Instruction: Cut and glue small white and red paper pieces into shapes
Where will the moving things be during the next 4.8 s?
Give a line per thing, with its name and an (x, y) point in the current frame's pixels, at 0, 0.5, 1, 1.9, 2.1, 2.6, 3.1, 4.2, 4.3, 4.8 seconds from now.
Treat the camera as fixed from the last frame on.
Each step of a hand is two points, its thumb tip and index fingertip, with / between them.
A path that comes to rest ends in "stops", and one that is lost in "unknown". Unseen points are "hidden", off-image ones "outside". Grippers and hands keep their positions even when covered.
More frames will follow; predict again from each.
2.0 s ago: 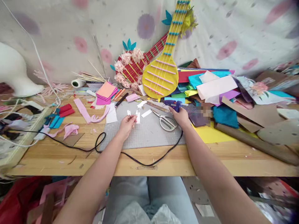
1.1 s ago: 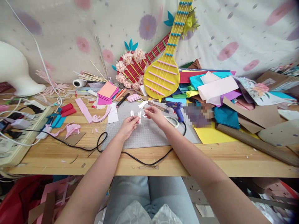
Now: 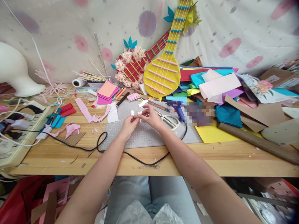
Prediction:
left hand: (141, 117)/(139, 118) (140, 117)/(139, 118) (140, 117)/(138, 118) (138, 118)/(138, 119) (137, 117)/(136, 118) (137, 114)/(136, 112) (135, 114)/(134, 113) (144, 118)/(143, 121) stops
right hand: (138, 115)/(142, 108) (142, 109)/(144, 109) (141, 111)/(141, 114) (139, 115)/(142, 119) (139, 114)/(141, 119) (146, 113)/(145, 115) (144, 111)/(150, 121) (143, 115)/(146, 110) (144, 114)/(146, 110) (143, 112)/(146, 110)

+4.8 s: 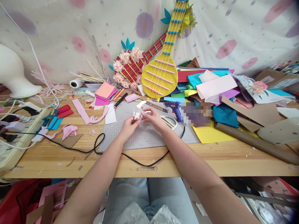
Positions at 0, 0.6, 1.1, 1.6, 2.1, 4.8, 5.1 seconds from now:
blue hot glue gun: (174, 106) (174, 106) (174, 106) (174, 106) (174, 102) (177, 104) (165, 107)
bunch of small white paper pieces: (137, 115) (137, 115) (135, 115) (134, 114) (133, 114) (132, 106) (132, 109)
left hand: (143, 120)/(140, 121) (143, 121)/(140, 121) (141, 119)/(137, 120) (140, 119)/(137, 119) (140, 118)/(138, 114) (135, 109)/(136, 108) (138, 112)/(137, 112)
right hand: (141, 113)/(144, 111) (140, 116)/(143, 112) (152, 111)/(156, 115) (172, 115)/(179, 114) (169, 107)/(168, 108) (170, 107)/(171, 111) (159, 112)/(161, 115)

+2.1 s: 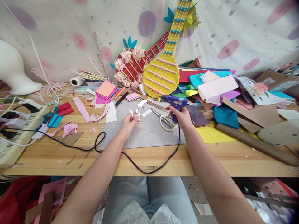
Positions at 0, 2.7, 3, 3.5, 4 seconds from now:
blue hot glue gun: (175, 102) (178, 104) (166, 106) (160, 112) (160, 113)
bunch of small white paper pieces: (134, 113) (133, 105) (133, 108) (136, 112) (137, 112)
left hand: (140, 117)/(138, 113) (136, 108)/(136, 107) (139, 111)/(138, 111) (140, 113)/(139, 116) (141, 114)/(139, 117)
right hand: (170, 107)/(169, 107) (171, 107)/(172, 110) (160, 111)/(162, 114) (156, 116)/(157, 117) (156, 117)/(156, 116)

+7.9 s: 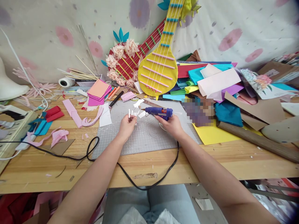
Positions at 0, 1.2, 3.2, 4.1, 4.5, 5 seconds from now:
blue hot glue gun: (160, 113) (157, 114) (177, 103) (178, 107) stops
right hand: (156, 116)/(156, 114) (153, 119)/(154, 117) (174, 106)/(176, 109) (142, 109)/(145, 114) (139, 113)/(141, 116) (137, 112)/(140, 115)

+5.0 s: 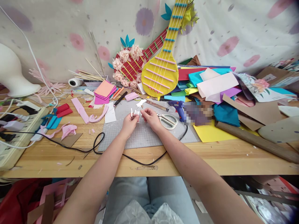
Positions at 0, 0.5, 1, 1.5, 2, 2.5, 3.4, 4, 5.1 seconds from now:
bunch of small white paper pieces: (135, 113) (135, 113) (134, 112) (135, 113) (134, 112) (132, 110) (130, 107) stops
left hand: (141, 116)/(138, 117) (140, 116)/(138, 117) (140, 115)/(137, 116) (140, 114)/(137, 117) (140, 115)/(137, 116) (135, 113)/(135, 115) (126, 109)/(128, 105) (119, 102)/(118, 99) (122, 111)/(124, 111)
right hand: (140, 110)/(143, 113) (137, 112)/(141, 115) (146, 106)/(149, 114) (139, 112)/(146, 112) (150, 105)/(152, 113) (154, 105)/(156, 111) (156, 105)/(159, 111) (151, 109)/(153, 110) (141, 116)/(141, 116)

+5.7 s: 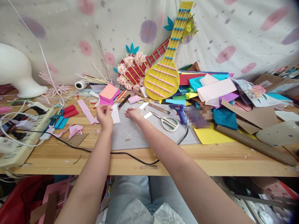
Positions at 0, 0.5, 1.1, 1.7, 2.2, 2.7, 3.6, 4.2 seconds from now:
thin white and red paper strip: hidden (137, 107) (153, 114) stops
left hand: (108, 106)/(106, 105) (104, 104)/(108, 109) (133, 121)/(133, 118) (141, 118)/(138, 118) (139, 119)/(137, 118) (137, 119)/(135, 116) (126, 114)/(128, 115) (164, 120)/(169, 121)
right hand: (126, 113)/(127, 109) (135, 105)/(137, 108) (155, 118)/(152, 116) (155, 117)/(154, 115) (153, 118)/(154, 119) (153, 119)/(154, 121) (154, 115)/(157, 119) (164, 115)/(165, 118)

